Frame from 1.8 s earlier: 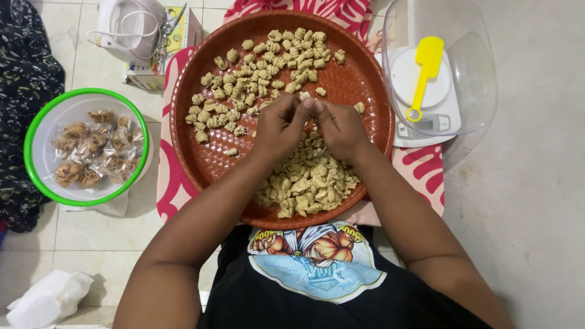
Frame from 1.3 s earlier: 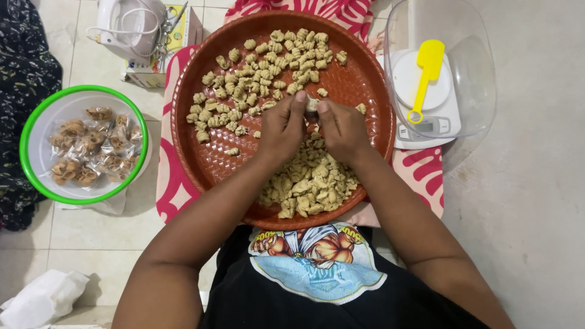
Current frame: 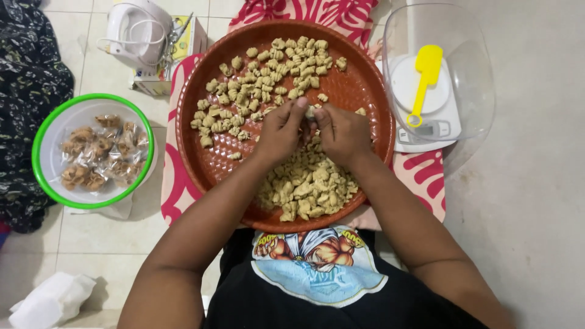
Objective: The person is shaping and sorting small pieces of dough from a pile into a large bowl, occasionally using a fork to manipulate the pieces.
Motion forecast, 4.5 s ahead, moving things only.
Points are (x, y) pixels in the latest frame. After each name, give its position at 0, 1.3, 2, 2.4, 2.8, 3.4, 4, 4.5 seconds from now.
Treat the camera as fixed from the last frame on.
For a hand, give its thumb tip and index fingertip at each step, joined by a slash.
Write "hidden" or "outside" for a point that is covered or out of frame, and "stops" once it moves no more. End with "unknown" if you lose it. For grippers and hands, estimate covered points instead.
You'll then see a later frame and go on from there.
metal fork: (313, 113) (307, 99) (312, 101) (307, 99) (309, 105) (308, 105) (309, 106) (310, 115)
small dough piece: (310, 111) (294, 90) (295, 92) (291, 91) (287, 93) (290, 96) (289, 94) (292, 108)
left hand: (298, 101)/(311, 118) (314, 104)/(301, 115) (284, 93)/(296, 112) (301, 103)/(287, 108) (300, 99)/(290, 98) (302, 99)/(286, 96) (298, 95)/(284, 99) (298, 110)/(292, 104)
right hand: (317, 112)/(323, 127) (322, 108)/(314, 116) (324, 107)/(321, 115) (318, 114)/(321, 116) (317, 115)/(320, 119) (316, 116)/(321, 119) (316, 117)/(321, 120) (315, 123)/(319, 127)

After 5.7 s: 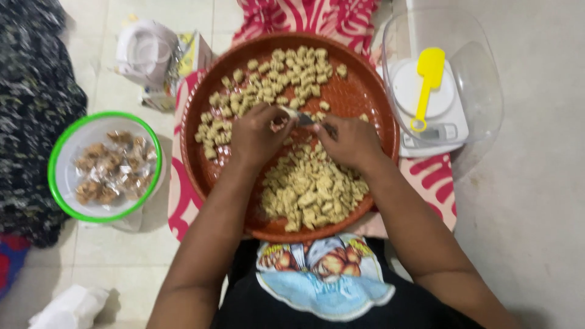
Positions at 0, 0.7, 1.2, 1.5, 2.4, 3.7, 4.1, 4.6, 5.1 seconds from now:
small dough piece: (290, 112) (290, 112) (287, 110) (285, 106) (286, 108) (288, 106) (287, 102) (283, 98) (280, 97)
left hand: (293, 120)/(285, 119) (292, 114)/(279, 118) (296, 114)/(275, 117) (290, 109)/(272, 111) (287, 103)/(281, 105) (286, 105)/(283, 98) (286, 102)/(281, 99) (274, 97)/(278, 97) (274, 101)/(277, 90)

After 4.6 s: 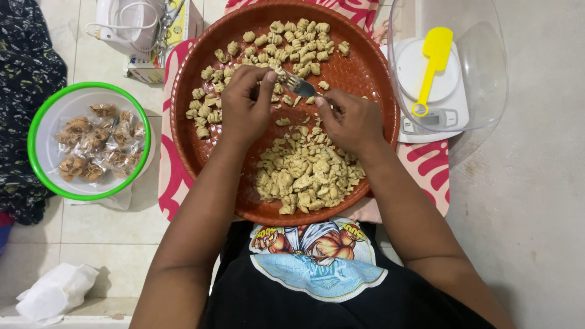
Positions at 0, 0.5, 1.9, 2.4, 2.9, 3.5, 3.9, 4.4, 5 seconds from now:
metal fork: (312, 92) (311, 94) (320, 103) (327, 98) (331, 89) (329, 84) (333, 75) (356, 67) (376, 59)
left hand: (271, 72)/(276, 72) (271, 77)/(275, 64) (309, 109)/(311, 108) (314, 105)/(316, 94) (302, 101)/(301, 90) (267, 105)/(267, 96) (266, 97)/(264, 87) (334, 261)/(317, 276) (359, 155)/(366, 138)
right hand: (318, 101)/(324, 106) (318, 102)/(322, 108) (322, 105)/(317, 97) (330, 98)/(320, 96) (336, 97)/(329, 80) (334, 95)/(328, 91) (336, 91)/(335, 92) (349, 85)/(350, 81) (368, 83)/(360, 79)

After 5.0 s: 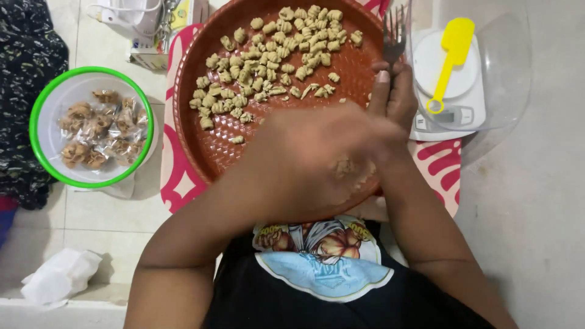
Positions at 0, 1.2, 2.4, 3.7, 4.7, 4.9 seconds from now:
metal fork: (393, 50) (369, 57) (339, 79) (361, 91) (354, 98) (354, 104)
small dough lump: hidden hidden (316, 88) (332, 111) (325, 94) (326, 95)
left hand: (374, 155)/(383, 138) (331, 169)/(334, 165) (319, 87)/(317, 78) (330, 120)/(333, 109) (314, 93)/(328, 104) (314, 95)/(325, 110)
right hand: (384, 76)/(375, 72) (370, 78)/(359, 77) (327, 103)/(338, 88) (354, 91)/(351, 107) (349, 98)/(346, 105) (347, 103)/(345, 114)

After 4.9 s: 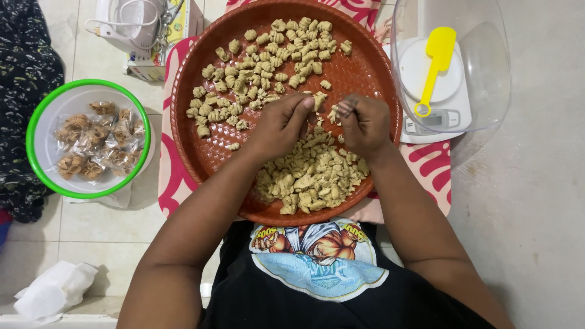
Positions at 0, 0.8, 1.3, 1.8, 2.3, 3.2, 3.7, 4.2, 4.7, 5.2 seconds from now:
metal fork: (346, 108) (355, 100) (378, 88) (436, 118) (435, 128) (363, 93) (360, 109) (352, 111) (339, 112) (342, 92)
small dough lump: (318, 100) (345, 98) (351, 104) (351, 104) (351, 104) (344, 93) (333, 108) (332, 103) (329, 111) (331, 99)
left hand: (307, 100)/(318, 114) (329, 134)/(326, 131) (314, 202)/(335, 170) (326, 190)/(327, 170) (346, 139)/(349, 136) (331, 124)/(330, 115) (330, 110)/(332, 99) (319, 103)/(324, 96) (320, 107)/(328, 105) (320, 101)/(324, 93)
right hand: (339, 107)/(337, 117) (349, 99)/(342, 83) (367, 93)/(371, 72) (400, 102)/(402, 83) (402, 103)/(400, 88) (351, 95)/(341, 95) (346, 99)/(340, 120) (338, 103)/(330, 115) (333, 110)/(330, 125) (338, 94)/(333, 110)

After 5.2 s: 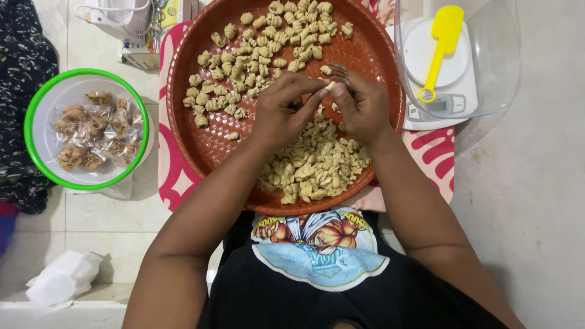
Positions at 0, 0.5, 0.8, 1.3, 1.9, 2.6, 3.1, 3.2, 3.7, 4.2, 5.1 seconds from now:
metal fork: (343, 80) (340, 87) (339, 78) (336, 82) (351, 80) (365, 72) (350, 79) (351, 80) (366, 89) (351, 84) (337, 79)
left hand: (320, 89)/(324, 81) (313, 95)/(315, 88) (315, 87)/(319, 81) (315, 89)/(323, 88) (313, 89)/(323, 87) (317, 89)/(319, 79) (317, 84)/(324, 78) (317, 84)/(323, 78) (316, 85)/(315, 76) (317, 89)/(321, 82) (317, 90)/(321, 78)
right hand: (339, 82)/(333, 98) (336, 93)/(322, 102) (336, 90)/(326, 95) (335, 90)/(325, 105) (337, 91)/(324, 111) (330, 86)/(332, 79) (335, 83)/(327, 79) (330, 85)/(326, 78) (338, 80)/(328, 77) (334, 82)/(330, 81) (332, 84)/(331, 91)

